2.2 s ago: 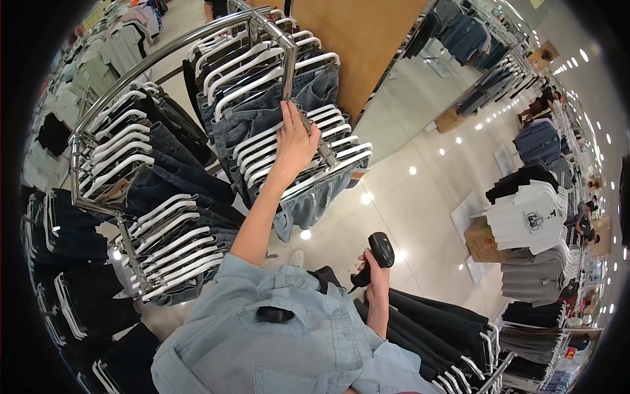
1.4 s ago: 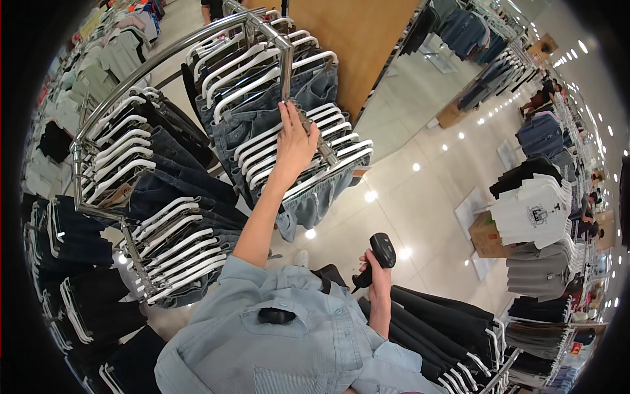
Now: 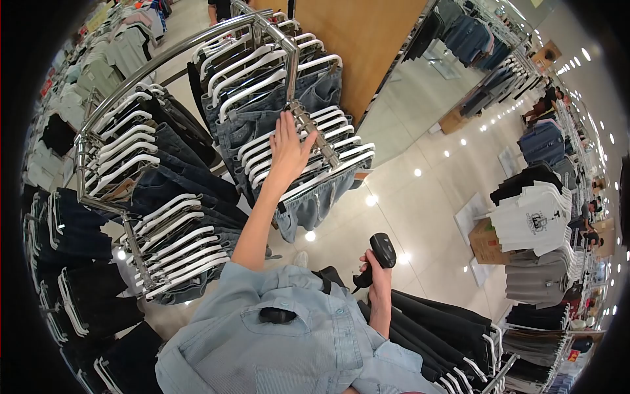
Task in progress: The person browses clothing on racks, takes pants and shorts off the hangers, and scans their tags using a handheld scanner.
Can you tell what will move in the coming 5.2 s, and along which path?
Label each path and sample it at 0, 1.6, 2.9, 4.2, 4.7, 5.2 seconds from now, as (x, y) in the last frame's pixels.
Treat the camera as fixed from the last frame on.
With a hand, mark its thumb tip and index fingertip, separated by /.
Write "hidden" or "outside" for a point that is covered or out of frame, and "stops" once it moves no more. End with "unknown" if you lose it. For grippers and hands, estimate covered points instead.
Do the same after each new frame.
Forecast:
left hand: (315, 135)/(287, 114) (304, 166)/(298, 149) (264, 143)/(255, 119) (240, 136)/(237, 135) (241, 133)/(246, 139) (249, 149)/(240, 145)

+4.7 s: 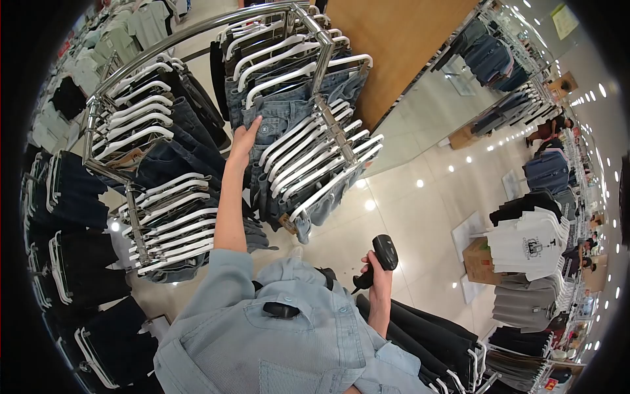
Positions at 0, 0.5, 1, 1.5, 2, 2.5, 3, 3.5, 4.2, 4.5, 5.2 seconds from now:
black handheld barcode scanner: (384, 254) (383, 255) (382, 257) (380, 253) (384, 253) (384, 252) (381, 251) (378, 256) (366, 246) (365, 239) (364, 213)
left hand: (261, 118)/(263, 125) (267, 136)/(257, 131) (235, 151)/(231, 141) (239, 159)/(244, 143) (207, 153)/(217, 134) (208, 134)/(182, 134) (259, 144)/(240, 129) (254, 138)/(247, 132) (259, 146)/(252, 138) (250, 145)/(247, 134) (247, 92)/(258, 97)
right hand: (370, 253)/(369, 251) (368, 253)/(368, 252) (367, 255)/(367, 254) (367, 251)/(366, 251) (370, 251)/(369, 250) (370, 250)/(370, 248) (368, 250)/(367, 248) (364, 254)/(364, 252) (352, 245)/(352, 244) (350, 239)/(350, 239) (351, 210)/(351, 213)

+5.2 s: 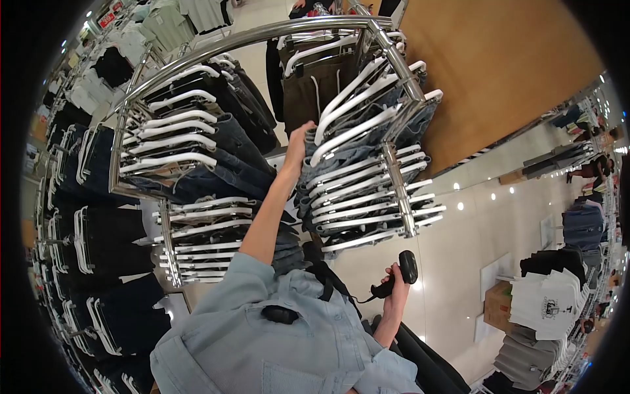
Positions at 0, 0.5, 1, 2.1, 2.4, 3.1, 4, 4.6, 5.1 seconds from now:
black handheld barcode scanner: (406, 269) (380, 260) (385, 253) (384, 260) (386, 269) (411, 272) (402, 271) (409, 308) (400, 324)
brown side-striped pants on white hanger: (315, 91) (315, 91) (315, 91) (320, 85) (317, 78) (323, 68) (282, 158) (279, 186) (302, 261)
left hand: (306, 120)/(318, 125) (315, 128)/(322, 138) (325, 119)/(328, 124) (299, 109)/(295, 112) (293, 89)/(282, 78) (349, 48)/(338, 50) (298, 113)/(294, 123) (297, 194)/(295, 202) (338, 285)/(342, 286)
right hand: (394, 264)/(394, 265) (390, 238)/(388, 240) (401, 235)/(397, 235) (399, 239)/(397, 243) (400, 248)/(399, 250) (401, 263)/(400, 266) (392, 265)/(392, 267) (399, 302)/(399, 304) (390, 319)/(389, 320)

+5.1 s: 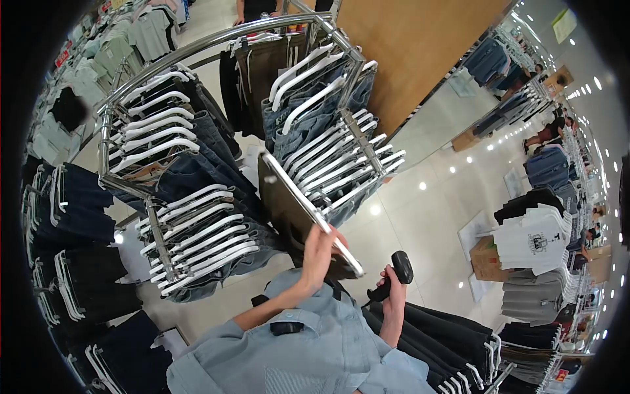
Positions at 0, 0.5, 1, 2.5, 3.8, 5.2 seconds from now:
black handheld barcode scanner: (400, 269) (415, 287) (438, 314) (429, 318) (446, 319) (428, 315)
brown side-striped pants on white hanger: (293, 215) (360, 268) (375, 272) (434, 275) (440, 271) (410, 283)
left hand: (331, 231)/(336, 232) (369, 279)/(374, 283) (411, 304)/(414, 309) (454, 242)/(436, 250) (458, 250)/(419, 238) (411, 317)/(378, 308)
right hand: (388, 267)/(388, 269) (404, 284)/(402, 285) (430, 308)/(428, 309) (422, 316)/(419, 314) (441, 317)/(440, 306) (415, 318)/(414, 310)

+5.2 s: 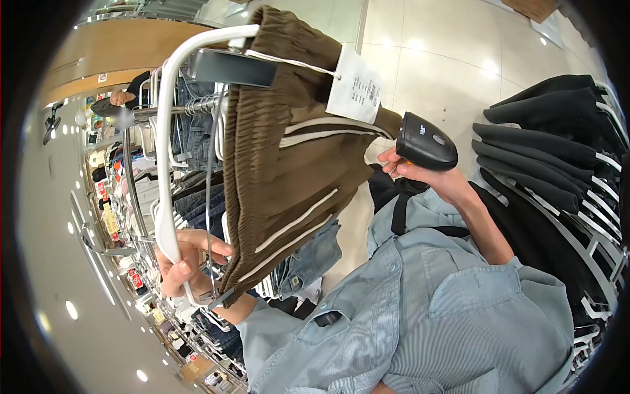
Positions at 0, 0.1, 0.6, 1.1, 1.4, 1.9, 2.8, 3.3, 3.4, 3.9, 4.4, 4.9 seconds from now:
black handheld barcode scanner: (425, 145) (423, 146) (420, 150) (441, 152) (442, 139) (439, 138) (433, 135) (438, 145) (440, 146) (432, 129) (429, 132) (428, 133)
brown side-striped pants on white hanger: (293, 163) (298, 168) (304, 188) (298, 218) (293, 212) (288, 206) (286, 197) (303, 200) (305, 204) (307, 198) (299, 200) (306, 204)
left hand: (181, 268)/(205, 258) (188, 269)/(202, 270) (197, 297)/(225, 275) (219, 280)/(241, 270) (221, 262)/(242, 254) (221, 259)/(246, 244) (220, 255)/(240, 248) (267, 243)/(286, 235) (272, 240)/(291, 233) (279, 236)/(296, 229) (279, 234)/(296, 225) (289, 238)/(304, 229)
right hand: (401, 170)/(391, 159) (397, 169)/(390, 159) (396, 171)/(392, 162) (413, 170)/(409, 162) (418, 156)/(414, 149) unknown

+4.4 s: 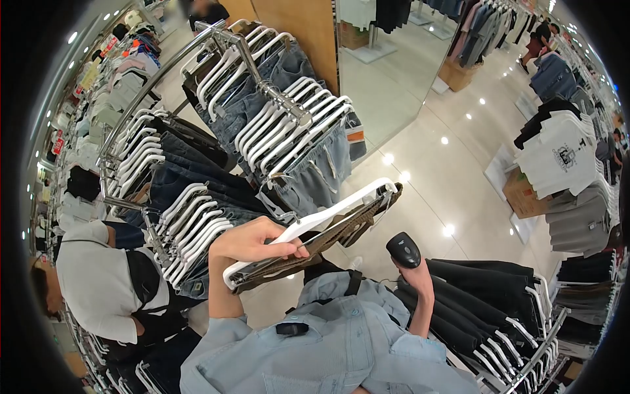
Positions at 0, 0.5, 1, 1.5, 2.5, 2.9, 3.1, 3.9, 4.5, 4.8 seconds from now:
black handheld barcode scanner: (404, 251) (402, 251) (402, 254) (398, 252) (396, 247) (389, 251) (388, 250) (379, 249) stops
brown side-striped pants on white hanger: (327, 239) (326, 245) (329, 250) (347, 255) (352, 269) (355, 247) (347, 239) (295, 247) (283, 259) (265, 247)
left hand: (294, 252)/(305, 253) (296, 259)/(304, 260) (302, 260)/(307, 262) (329, 270)/(330, 272) (363, 268)/(364, 272) (342, 254)/(346, 261) (327, 249)/(331, 258) (276, 245)/(271, 261) (251, 248)/(246, 261) (232, 222)/(232, 235)
right hand: (394, 258)/(400, 261) (392, 260)/(398, 265) (392, 264)/(399, 267) (388, 262)/(394, 264) (387, 259)/(393, 262) (381, 263)/(386, 264) (381, 263)/(386, 264) (373, 263)/(379, 264) stops

